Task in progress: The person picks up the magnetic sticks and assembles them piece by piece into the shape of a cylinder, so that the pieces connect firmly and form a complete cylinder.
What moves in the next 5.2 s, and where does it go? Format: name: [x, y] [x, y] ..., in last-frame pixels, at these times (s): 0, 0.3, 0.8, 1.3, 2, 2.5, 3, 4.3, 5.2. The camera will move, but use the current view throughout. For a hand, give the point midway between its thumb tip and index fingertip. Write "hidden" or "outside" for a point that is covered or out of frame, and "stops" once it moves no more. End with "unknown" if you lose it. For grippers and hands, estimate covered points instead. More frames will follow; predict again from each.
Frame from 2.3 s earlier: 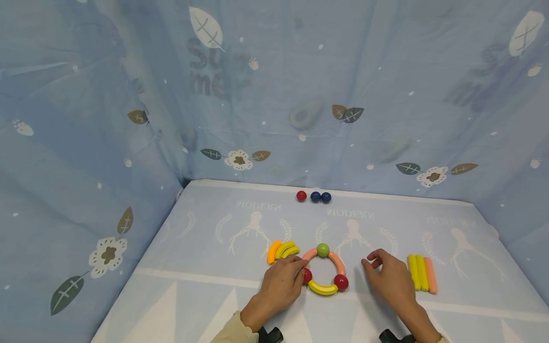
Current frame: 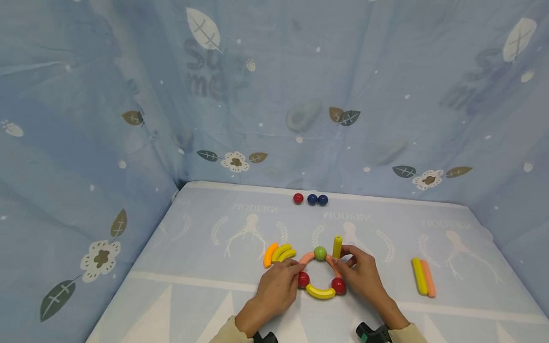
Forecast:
yellow straight magnetic stick: [337, 250] [328, 244] [324, 242] [323, 240] [323, 238] [323, 240] stops
red magnetic ball: [298, 198] [298, 198] [298, 198] [298, 198] [298, 198] [298, 198] [300, 197] [323, 218] [328, 227]
left hand: [301, 272] [300, 273] [300, 273] [300, 273] [300, 221] [296, 195] [299, 197] [323, 223] [328, 232]
right hand: [333, 257] [323, 252] [320, 249] stops

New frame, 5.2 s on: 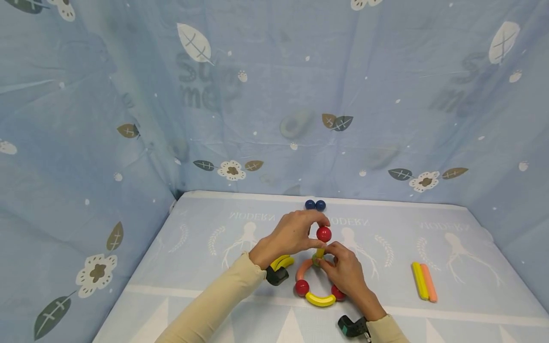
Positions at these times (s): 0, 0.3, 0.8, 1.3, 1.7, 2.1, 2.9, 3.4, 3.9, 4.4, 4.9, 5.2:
yellow straight magnetic stick: [420, 281] [420, 281] [420, 281] [420, 281] [420, 281] [418, 277] [376, 272] [348, 280] stops
left hand: [325, 238] [323, 246] [321, 254] stops
right hand: [316, 258] [317, 259] [329, 262] [386, 265] [410, 276] [416, 282] [370, 277] [342, 286] [338, 288] [341, 280] [327, 214] [319, 205]

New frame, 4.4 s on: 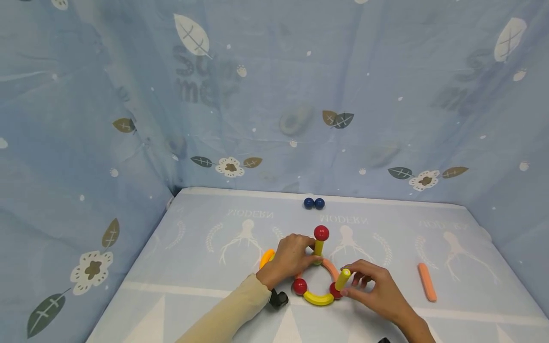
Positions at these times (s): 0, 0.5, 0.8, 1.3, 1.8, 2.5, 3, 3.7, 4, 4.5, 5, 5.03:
blue magnetic ball: [319, 203] [319, 203] [319, 203] [324, 218] [339, 237] [352, 261] [350, 267] stops
left hand: [318, 255] [318, 254] [318, 254] [318, 255] [318, 255] [318, 254] [318, 255] [318, 255] [317, 255] [317, 256] [283, 254] [283, 255]
right hand: [340, 279] [326, 212] [318, 203] [320, 220] [333, 239] [345, 264] [343, 270] [335, 287] stops

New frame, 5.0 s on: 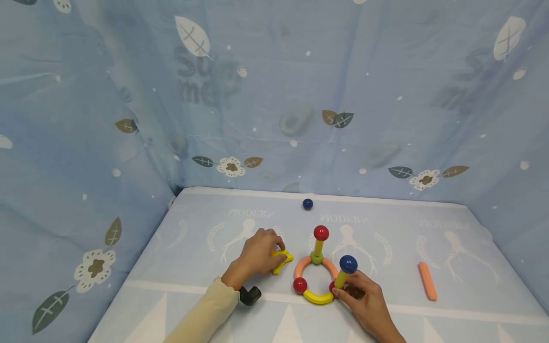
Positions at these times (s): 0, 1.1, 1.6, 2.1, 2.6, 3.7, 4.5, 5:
yellow curved magnetic stick: [281, 263] [290, 244] [311, 209] [341, 218] [350, 233] [345, 243] stops
left hand: [283, 254] [291, 247] [312, 214] [341, 223] [349, 238] [345, 252] [317, 246] [320, 257]

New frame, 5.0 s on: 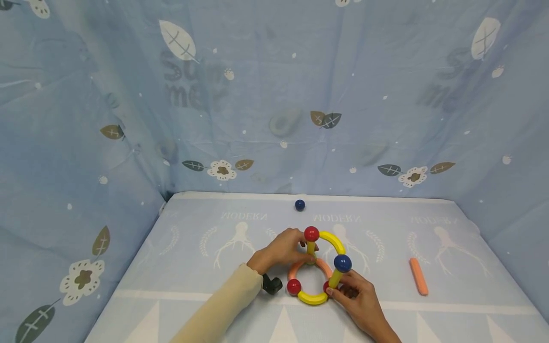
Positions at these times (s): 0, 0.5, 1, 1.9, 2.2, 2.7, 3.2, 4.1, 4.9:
pink straight magnetic stick: [419, 276] [419, 276] [417, 273] [365, 274] [318, 293] [295, 279] stops
right hand: [326, 286] [332, 288] [414, 274] [359, 277] [312, 297] [290, 284] [290, 283] [334, 283] [324, 284]

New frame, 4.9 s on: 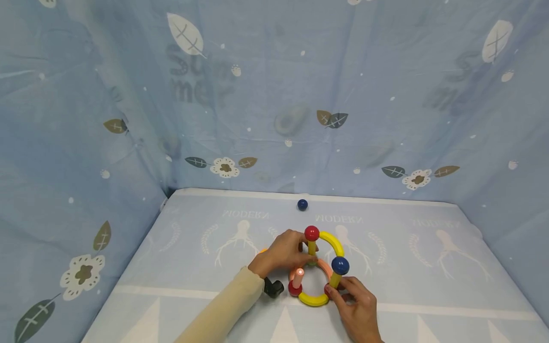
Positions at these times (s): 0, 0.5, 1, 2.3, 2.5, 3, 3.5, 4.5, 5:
blue magnetic ball: [302, 204] [302, 204] [303, 211] [286, 219] [292, 231] [301, 246] [300, 245] [301, 266] [300, 266]
left hand: [314, 257] [298, 208] [304, 212] [289, 223] [293, 236] [303, 252] [305, 253] [305, 277] [302, 269]

